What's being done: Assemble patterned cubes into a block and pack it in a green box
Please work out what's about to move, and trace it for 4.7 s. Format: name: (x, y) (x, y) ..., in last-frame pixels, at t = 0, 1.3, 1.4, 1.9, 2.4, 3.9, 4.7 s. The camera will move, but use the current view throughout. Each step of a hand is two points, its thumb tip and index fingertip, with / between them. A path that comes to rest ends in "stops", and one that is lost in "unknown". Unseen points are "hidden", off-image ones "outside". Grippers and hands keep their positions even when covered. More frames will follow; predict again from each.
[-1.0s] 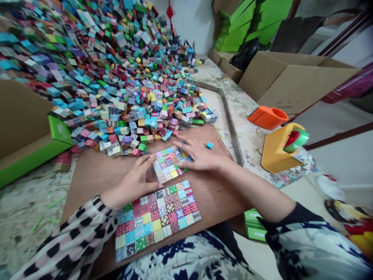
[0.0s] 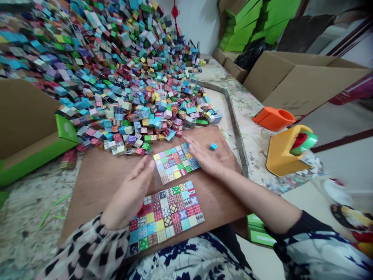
narrow slab of patterned cubes: (175, 163) (182, 159) stops
cluster of white and blue patterned cubes: (214, 118) (215, 115) (214, 115) (226, 118) (221, 173) (221, 173) (226, 178)
cluster of yellow and blue cubes: hidden hidden hidden hidden hidden (214, 117) (233, 187)
left hand: (155, 161)/(153, 153) (152, 154)/(158, 152) (156, 154)/(161, 155) (163, 161)/(165, 162) (186, 177)/(181, 175) (188, 180)/(188, 177) (219, 173)/(218, 173)
right hand: (189, 146)/(182, 135) (214, 122)/(212, 114) (213, 124)/(211, 116) (220, 130)/(219, 127) (221, 140)/(219, 134) (214, 123)/(213, 114) (230, 192)/(229, 182)

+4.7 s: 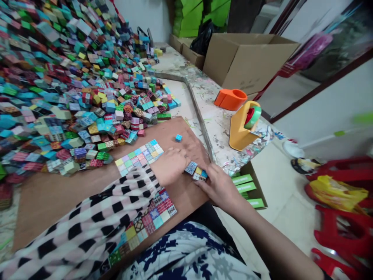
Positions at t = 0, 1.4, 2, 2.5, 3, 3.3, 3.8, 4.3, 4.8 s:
cluster of white and blue patterned cubes: (191, 168) (172, 147) (162, 143) hidden hidden hidden hidden hidden hidden
cluster of yellow and blue cubes: (200, 174) (183, 153) (170, 155) hidden hidden hidden hidden hidden hidden
strip of green cubes: (164, 117) (164, 117) (164, 117) (164, 117) (164, 117) (164, 117) (169, 114) (184, 134) (189, 153)
left hand: (185, 165)/(186, 165) (135, 172)/(136, 153) (136, 174)/(137, 154) (138, 183)/(136, 157) (134, 184)/(132, 158) (126, 173)/(125, 157) (127, 172)/(126, 158) (122, 172)/(122, 159) (119, 174)/(121, 161)
right hand: (198, 180)/(197, 170) (177, 155)/(176, 146) (169, 145)/(171, 142) (145, 153)/(146, 143) (160, 133)/(157, 128) (167, 120)/(168, 113) (167, 119)/(165, 114) (182, 138)/(179, 135) (178, 138)/(178, 136)

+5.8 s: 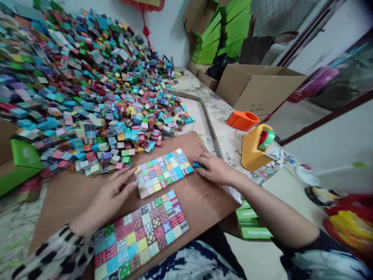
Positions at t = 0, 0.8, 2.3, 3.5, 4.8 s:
small blue cube: (196, 165) (198, 160) (199, 160) (200, 155) (190, 159)
strip of green cubes: (203, 168) (207, 169) (204, 164) (204, 162) (194, 165)
left hand: (137, 182)/(137, 169) (136, 183)/(136, 172) (138, 182)/(138, 171) (139, 182)/(139, 171) (148, 194)/(142, 167)
right hand: (197, 169)/(192, 164) (194, 133)/(190, 132) (198, 165)/(195, 155) (199, 166)/(197, 150) (185, 149)/(180, 143)

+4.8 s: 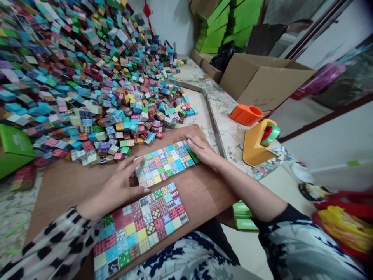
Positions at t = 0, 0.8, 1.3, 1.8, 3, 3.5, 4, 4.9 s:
left hand: (148, 186)/(142, 158) (147, 185)/(142, 156) (137, 183)/(132, 160) (135, 179)/(133, 160) (132, 179)/(134, 160) stops
right hand: (187, 142)/(181, 135) (187, 137)/(179, 131) (203, 161)/(197, 161) (197, 164)/(191, 165) (181, 173)/(176, 174) (175, 175)/(169, 176) (171, 179)/(164, 181) (156, 186)/(151, 189)

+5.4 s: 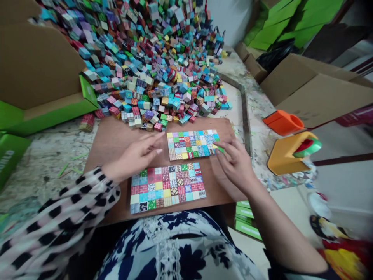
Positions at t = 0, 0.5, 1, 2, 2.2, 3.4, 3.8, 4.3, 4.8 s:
narrow slab of patterned cubes: (194, 145) (194, 145) (194, 143) (197, 145) (199, 144) (171, 184) (169, 184) (170, 185) (167, 172)
left hand: (160, 151)/(165, 133) (139, 217)/(134, 168) (156, 171)/(157, 149) (181, 160)/(186, 132) (179, 160)/(188, 131) (142, 217)/(152, 169) (145, 210)/(152, 173) (147, 210)/(155, 173) (143, 197)/(152, 158)
right hand: (216, 153)/(210, 145) (196, 202)/(193, 164) (215, 161)/(215, 132) (216, 157)/(204, 129) (216, 157)/(205, 129) (193, 207)/(186, 162) (191, 205)/(184, 163) (190, 208)/(180, 165) (193, 189)/(177, 154)

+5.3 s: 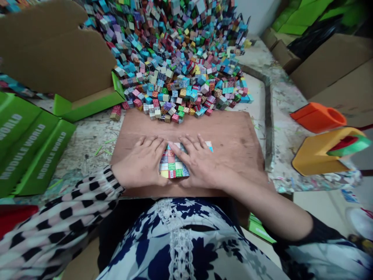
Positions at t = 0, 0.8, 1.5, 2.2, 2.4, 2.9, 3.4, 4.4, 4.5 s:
narrow slab of patterned cubes: (178, 161) (189, 159) (190, 159) (181, 161) stops
left hand: (170, 180)/(168, 144) (183, 179)/(182, 137) (189, 152)/(186, 126) (154, 154)/(150, 140) (153, 154)/(150, 139) (152, 153)/(150, 139) (154, 152)/(150, 138) (173, 171)/(159, 137) (175, 184)/(167, 141)
right hand: (176, 182)/(169, 143) (214, 149)/(214, 122) (217, 148)/(216, 132) (205, 151)/(207, 134) (204, 151)/(207, 134) (206, 148)/(206, 133) (207, 152)/(208, 136) (197, 183)/(188, 138) (197, 182)/(185, 139)

